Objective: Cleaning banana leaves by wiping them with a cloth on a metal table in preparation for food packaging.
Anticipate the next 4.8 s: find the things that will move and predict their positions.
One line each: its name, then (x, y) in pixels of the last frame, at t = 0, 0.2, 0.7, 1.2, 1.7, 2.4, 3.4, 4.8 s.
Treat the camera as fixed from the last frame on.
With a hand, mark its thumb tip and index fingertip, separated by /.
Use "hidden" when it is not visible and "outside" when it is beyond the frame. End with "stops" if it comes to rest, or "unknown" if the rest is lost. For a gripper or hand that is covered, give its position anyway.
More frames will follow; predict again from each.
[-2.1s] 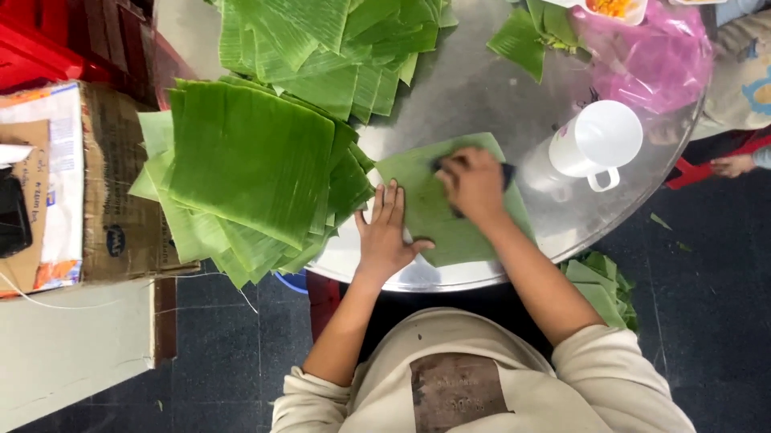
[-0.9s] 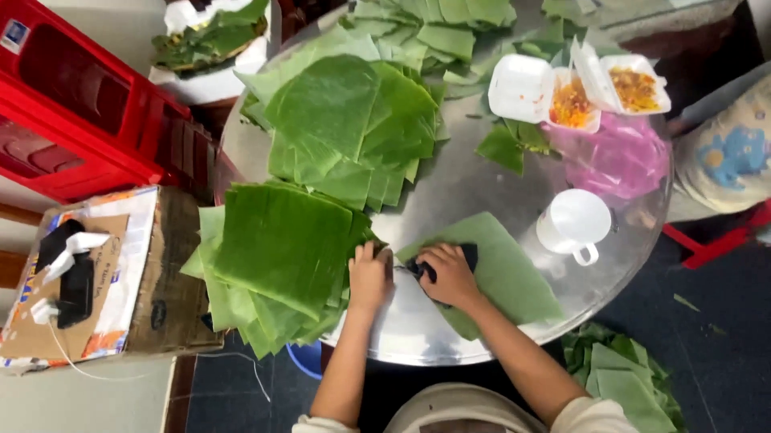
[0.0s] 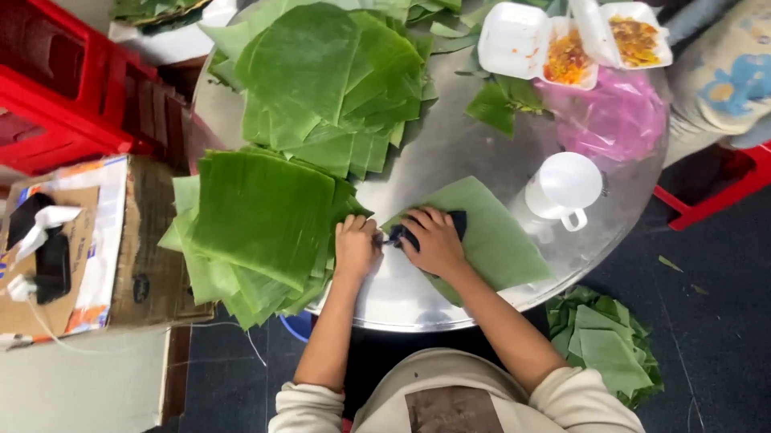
dark wiping cloth: (434, 229) (435, 228) (433, 229) (430, 228) (429, 229) (432, 227) (414, 244) (480, 287)
white plastic mug: (565, 186) (565, 186) (565, 186) (565, 186) (565, 186) (565, 186) (543, 179) (477, 123)
left hand: (378, 236)/(374, 237) (376, 240)/(373, 235) (374, 257)/(374, 258) (359, 356)/(366, 337) (310, 418)/(299, 385) (374, 249)/(380, 233) (377, 250)/(377, 231) (399, 250)/(383, 233)
right hand: (402, 239)/(399, 222) (405, 240)/(393, 220) (405, 239)/(393, 219) (403, 237)/(403, 219) (403, 235)/(402, 223) (405, 236)/(405, 228) (537, 202)/(581, 180) (434, 294)/(427, 289)

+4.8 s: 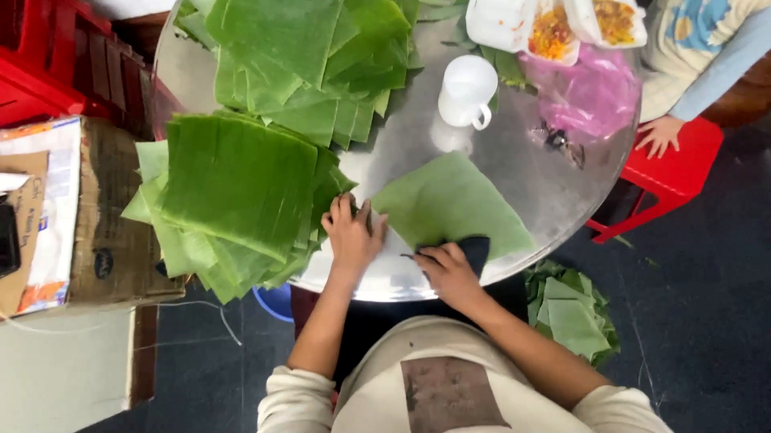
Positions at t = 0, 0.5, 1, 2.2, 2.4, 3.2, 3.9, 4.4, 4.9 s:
dark wiping cloth: (465, 256) (422, 197) (489, 177) (460, 178) (438, 208) (451, 228) (455, 229) (491, 263) (527, 219)
left hand: (385, 221)/(368, 204) (397, 243)/(367, 205) (405, 244)/(363, 205) (400, 245)/(379, 210) (401, 245)/(380, 213) (424, 254)/(385, 213) (427, 264)/(388, 212) (434, 264)/(389, 206) (433, 286)/(448, 273)
right hand: (421, 264)/(413, 259) (381, 208)/(377, 193) (448, 167)/(448, 156) (433, 164)/(437, 156) (411, 213)/(405, 195) (427, 232)/(423, 222) (436, 219)/(430, 208) (486, 259)/(476, 237) (536, 210)/(536, 194)

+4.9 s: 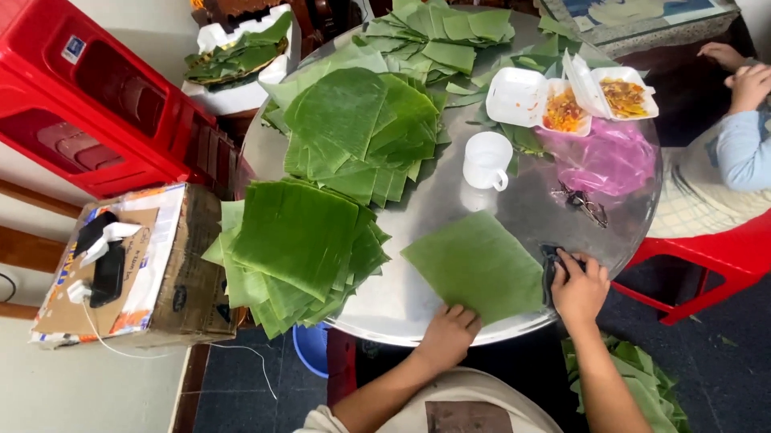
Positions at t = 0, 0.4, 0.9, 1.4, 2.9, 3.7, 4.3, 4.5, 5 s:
dark wiping cloth: (554, 274) (564, 269) (569, 266) (423, 257) (522, 259) (537, 261) (542, 266) (542, 267) (561, 282)
square banana leaf piece: (477, 267) (473, 265) (453, 271) (446, 257) (444, 265) (270, 209) stops
tapered banana leaf piece: (341, 112) (341, 112) (341, 112) (341, 112) (341, 112) (341, 112) (341, 114) (354, 132) (482, 312)
left hand: (460, 335)/(475, 323) (470, 308)/(483, 307) (397, 249)/(399, 248) (391, 269)/(392, 266) (410, 265)/(398, 250) (261, 239)/(251, 234) (363, 164)/(361, 164) (368, 195)/(369, 194) (409, 306)/(412, 304)
right hand: (561, 265)/(560, 250) (569, 259)/(571, 246) (578, 250)/(584, 246) (403, 259)/(397, 250) (498, 252)/(504, 236) (538, 251)/(542, 242) (541, 253)/(543, 244) (540, 253)/(543, 246) (567, 268)/(568, 258)

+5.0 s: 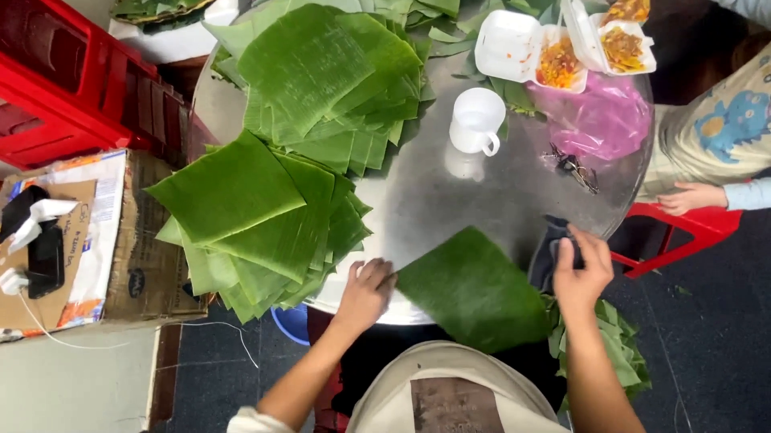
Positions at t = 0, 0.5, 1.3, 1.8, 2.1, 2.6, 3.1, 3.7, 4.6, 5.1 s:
dark wiping cloth: (554, 253) (434, 221) (485, 287) (427, 227) (495, 213) (509, 238) (522, 262) (580, 282) (487, 273) (424, 253)
tapered banana leaf piece: (475, 289) (470, 253) (455, 243) (470, 249) (446, 247) (450, 244) (453, 234) (460, 250) (423, 221) (416, 206)
left hand: (395, 281)/(398, 277) (382, 227)/(386, 216) (408, 241)/(385, 218) (396, 243)/(381, 216) (398, 243)/(381, 215) (397, 239)/(384, 217) (395, 228)/(374, 197) (397, 203)/(404, 195) (412, 314)/(412, 303) (406, 316)/(406, 309)
right hand: (561, 238)/(563, 227) (407, 227)/(398, 216) (464, 306)/(448, 306) (397, 227)/(394, 212) (470, 199)/(473, 188) (480, 231)/(484, 218) (522, 256)/(518, 242) (612, 266)/(602, 266) (485, 269)/(488, 257) (392, 264)/(391, 260)

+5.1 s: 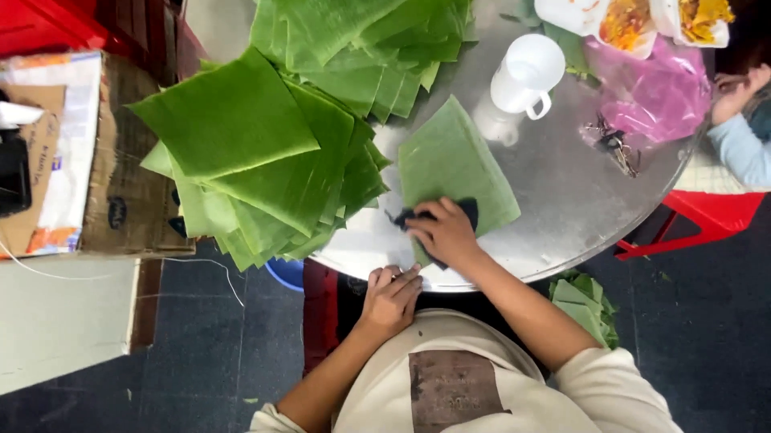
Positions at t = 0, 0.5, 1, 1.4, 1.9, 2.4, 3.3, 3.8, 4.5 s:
dark wiping cloth: (446, 223) (458, 245) (452, 268) (454, 268) (509, 234) (426, 238) (431, 193) (448, 140) (445, 176)
tapered banana leaf piece: (455, 172) (454, 173) (456, 176) (456, 177) (451, 179) (460, 170) (458, 177) (448, 194) (450, 188)
left hand: (421, 287)/(422, 280) (421, 286)/(424, 277) (418, 287)/(424, 280) (419, 271)/(412, 230) (424, 268)/(412, 231) (416, 260)/(392, 204) (424, 261)/(391, 196) (422, 261)/(404, 199) (425, 262)/(407, 200)
right hand: (410, 229)/(410, 225) (435, 249)/(435, 246) (423, 264)/(420, 256) (423, 263)/(422, 257) (494, 211)/(497, 205) (407, 224)/(405, 213) (407, 173)/(404, 165) (428, 115)/(433, 102) (427, 161)/(426, 150)

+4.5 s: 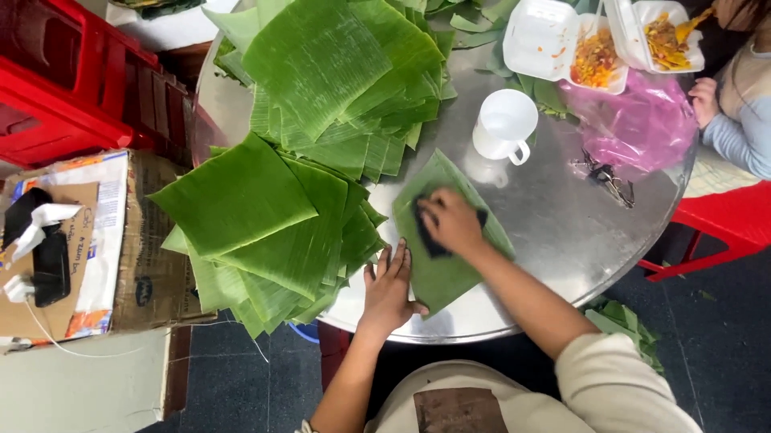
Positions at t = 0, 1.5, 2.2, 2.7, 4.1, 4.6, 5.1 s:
dark wiping cloth: (443, 225) (500, 251) (546, 282) (548, 283) (451, 246) (463, 230) (476, 250)
tapered banana leaf piece: (448, 238) (442, 239) (324, 203) (264, 225) stops
ribbed banana leaf piece: (317, 65) (317, 65) (317, 65) (317, 65) (508, 287) (529, 252) (524, 249)
left hand: (430, 315)/(407, 254) (432, 293)/(410, 254) (269, 203)/(264, 191) (307, 148)/(289, 126) (423, 267)/(418, 243) (412, 240)/(421, 225) (419, 242)/(428, 225)
right hand: (424, 212)/(422, 202) (486, 237)/(483, 226) (555, 265)/(558, 256) (554, 264)/(559, 258) (426, 240)/(424, 227) (441, 228)/(433, 223) (454, 255)/(454, 263)

